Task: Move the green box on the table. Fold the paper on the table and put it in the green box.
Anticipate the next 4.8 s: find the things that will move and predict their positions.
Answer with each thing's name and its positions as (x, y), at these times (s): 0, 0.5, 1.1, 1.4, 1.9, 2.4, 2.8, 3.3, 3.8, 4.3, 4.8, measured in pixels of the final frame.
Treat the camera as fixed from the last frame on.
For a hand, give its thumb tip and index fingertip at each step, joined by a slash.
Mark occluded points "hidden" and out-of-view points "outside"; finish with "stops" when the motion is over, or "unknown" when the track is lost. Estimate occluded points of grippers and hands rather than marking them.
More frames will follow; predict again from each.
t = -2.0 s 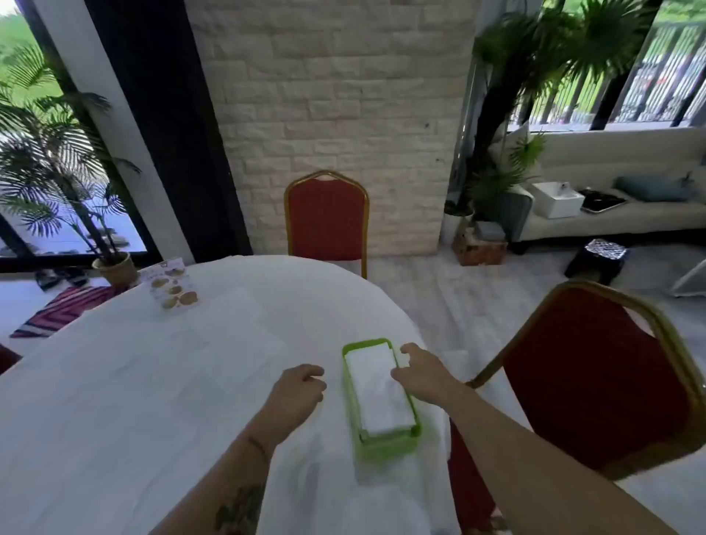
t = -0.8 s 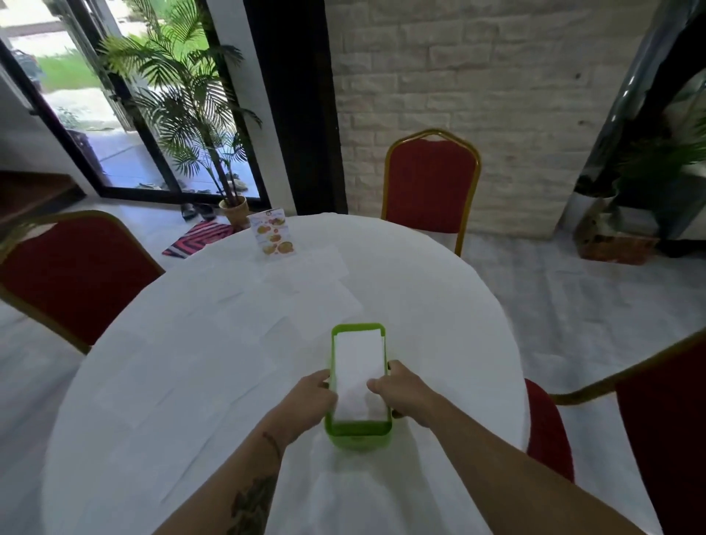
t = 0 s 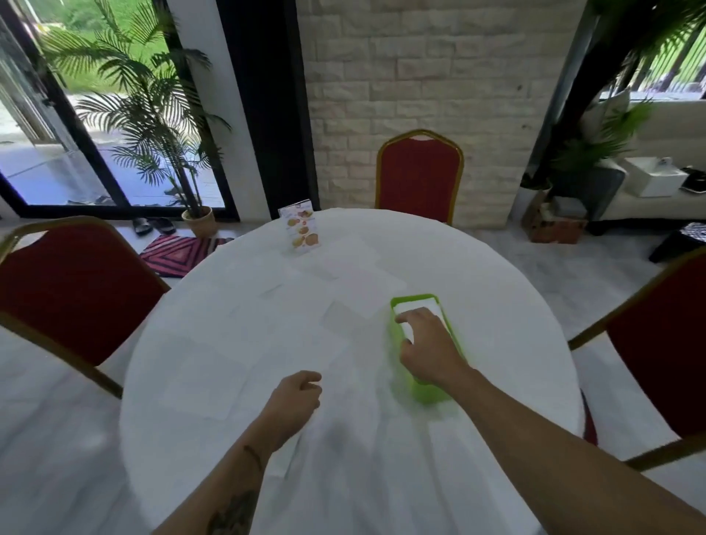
white paper napkin: hidden (293, 355) (293, 355) (315, 362) (311, 373) (310, 384) (308, 387) (307, 383) (356, 347) (427, 332) (423, 331)
left hand: (314, 393)/(321, 380) (274, 440)/(272, 405) (287, 424)/(297, 382) (291, 423)/(314, 400) (281, 426)/(303, 408) (286, 435)/(297, 397) (291, 441)/(303, 402) (295, 438)/(306, 403) (334, 373)/(329, 349) (395, 363)/(397, 335) (405, 360)/(408, 336)
right hand: (407, 343)/(397, 320) (357, 419)/(349, 398) (350, 393)/(349, 373) (355, 377)/(367, 348) (347, 366)/(340, 362) (338, 395)/(347, 371) (335, 401)/(340, 383) (325, 393)/(333, 386) (373, 338)/(358, 310) (448, 349)/(434, 328) (438, 346)/(428, 322)

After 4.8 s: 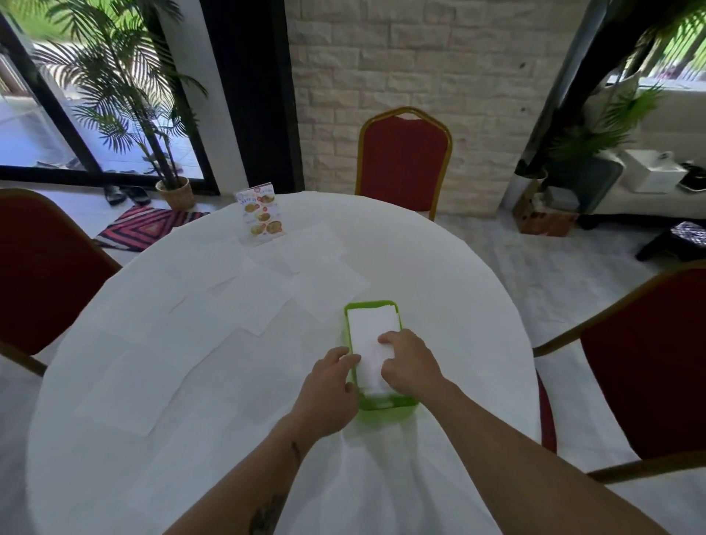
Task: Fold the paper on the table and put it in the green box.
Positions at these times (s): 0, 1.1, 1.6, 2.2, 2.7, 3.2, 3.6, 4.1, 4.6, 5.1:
white paper napkin: (199, 463) (239, 456) (226, 466) (251, 450) (259, 444) (254, 444) (291, 361) (378, 346) stops
left hand: (348, 382)/(357, 352) (170, 498)/(182, 466) (180, 528)/(187, 472) (175, 491)/(187, 450) (207, 517)/(226, 463) (203, 511)/(220, 460) (249, 429)/(257, 388) (334, 386)/(340, 352) (360, 386)/(371, 352) (359, 390)/(366, 355)
right hand: (388, 366)/(382, 335) (265, 455)/(275, 418) (234, 462)/(236, 459) (257, 476)/(241, 462) (272, 453)/(283, 419) (261, 463)/(252, 446) (309, 378)/(305, 357) (408, 352)/(402, 327) (409, 355)/(409, 323) (407, 354)/(403, 330)

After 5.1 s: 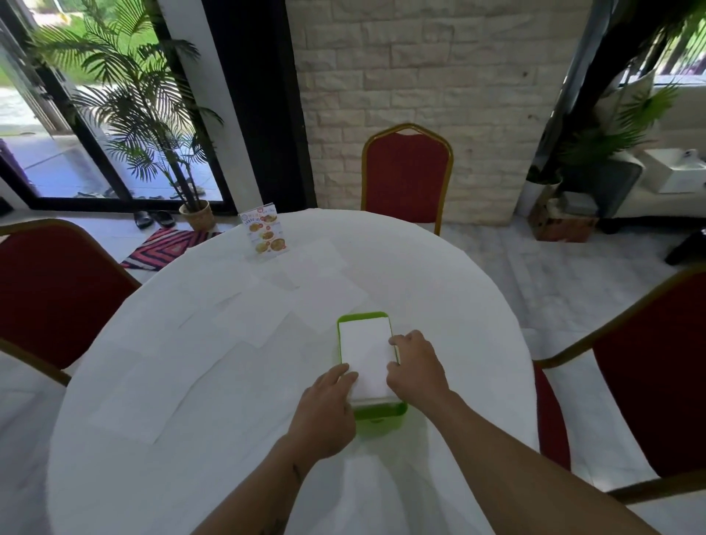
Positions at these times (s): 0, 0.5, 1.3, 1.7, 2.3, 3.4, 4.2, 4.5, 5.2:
white paper napkin: (137, 402) (137, 402) (137, 402) (131, 411) (216, 417) (209, 455) (214, 447) (261, 401) (364, 347)
left hand: (346, 399)/(354, 365) (300, 399)/(313, 367) (146, 440)/(146, 410) (144, 429)/(151, 411) (183, 456)/(185, 465) (156, 467)/(173, 447) (174, 481)/(200, 442) (228, 433)/(246, 399) (333, 392)/(342, 361)
right hand: (394, 364)/(392, 340) (368, 369)/(361, 349) (208, 424)/(209, 405) (219, 436)/(219, 421) (253, 444)/(282, 422) (238, 472)/(244, 450) (236, 445)/(228, 435) (282, 404)/(270, 392) (389, 361)/(390, 346)

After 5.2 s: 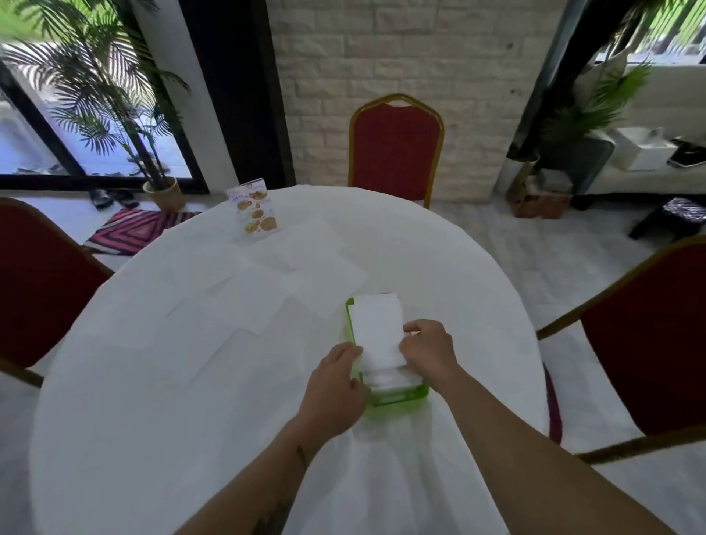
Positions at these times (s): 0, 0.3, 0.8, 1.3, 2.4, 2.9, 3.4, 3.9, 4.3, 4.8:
white paper napkin: (190, 342) (190, 342) (190, 342) (190, 342) (257, 401) (263, 420) (249, 442) (249, 447) (279, 392) (385, 342)
left hand: (352, 379)/(358, 346) (356, 378)/(365, 345) (343, 376)/(354, 347) (209, 380)/(208, 351) (204, 473)/(237, 434) (208, 487)/(241, 455) (190, 481)/(216, 432) (196, 493)/(229, 446) (231, 433)/(252, 400) (331, 372)/(346, 338)
right hand: (408, 344)/(405, 328) (413, 350)/(415, 325) (384, 363)/(383, 350) (268, 370)/(267, 353) (300, 431)/(318, 401) (282, 431)/(279, 423) (249, 466)/(272, 427) (254, 452)/(246, 448) (291, 395)/(281, 395) (406, 346)/(400, 335)

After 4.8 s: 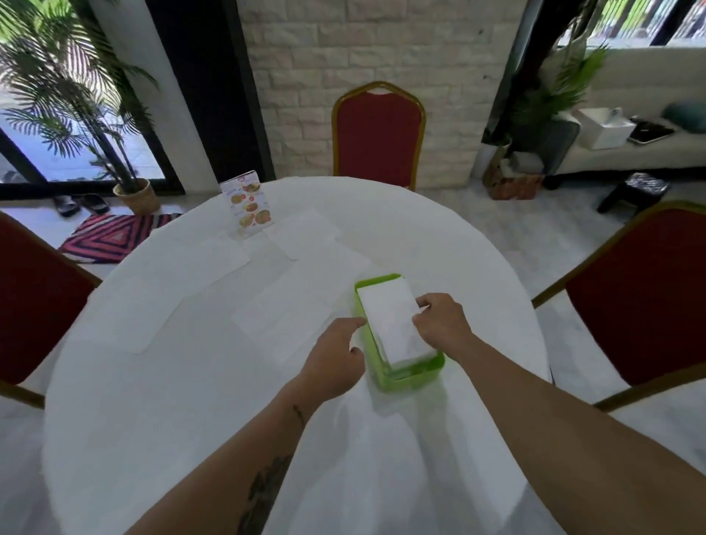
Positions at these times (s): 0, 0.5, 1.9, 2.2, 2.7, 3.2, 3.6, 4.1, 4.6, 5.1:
white paper napkin: (278, 318) (278, 318) (290, 413) (278, 434) (275, 433) (272, 435) (268, 435) (229, 463) (244, 458) (238, 460)
left hand: (352, 351)/(362, 318) (366, 352)/(380, 328) (214, 437)/(251, 418) (206, 457)/(243, 436) (211, 470)/(242, 434) (209, 489)/(239, 438) (206, 487)/(233, 447) (156, 489)/(169, 462) (194, 508)/(215, 457) (192, 508)/(214, 457)
right hand: (420, 321)/(411, 312) (397, 336)/(392, 322) (311, 385)/(317, 353) (296, 418)/(300, 380) (298, 428)/(305, 400) (298, 439)/(316, 414) (288, 439)/(289, 412) (226, 503)/(234, 459) (250, 460)/(256, 439) (231, 468)/(246, 441)

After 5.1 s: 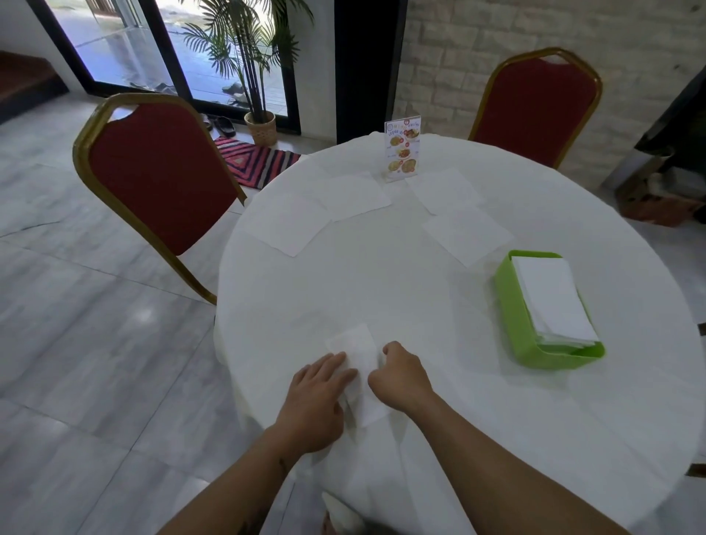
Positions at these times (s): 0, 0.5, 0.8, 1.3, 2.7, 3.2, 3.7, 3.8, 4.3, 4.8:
white paper napkin: (362, 373) (373, 364) (462, 304) (531, 298) (541, 313) (541, 313) (541, 313) (541, 313) (541, 313) hidden
white paper napkin: (468, 234) (468, 234) (468, 234) (468, 234) (473, 236) (468, 240) (455, 240) (456, 240) (504, 227) (558, 296)
left hand: (335, 394)/(356, 361) (341, 376)/(355, 346) (412, 324)/(423, 294) (525, 324)/(529, 292) (445, 257)/(446, 234) (438, 256)/(431, 232) (432, 258)/(441, 233) (431, 259)/(441, 235) (458, 242)/(467, 226) (519, 285)/(526, 266)
right hand: (375, 375)/(382, 358) (393, 357)/(382, 344) (495, 299)/(488, 269) (580, 314)/(561, 299) (501, 226)/(511, 220) (470, 234)/(465, 229) (464, 231)/(467, 229) (463, 229)/(460, 229) (519, 214)/(514, 218) (583, 287)/(567, 272)

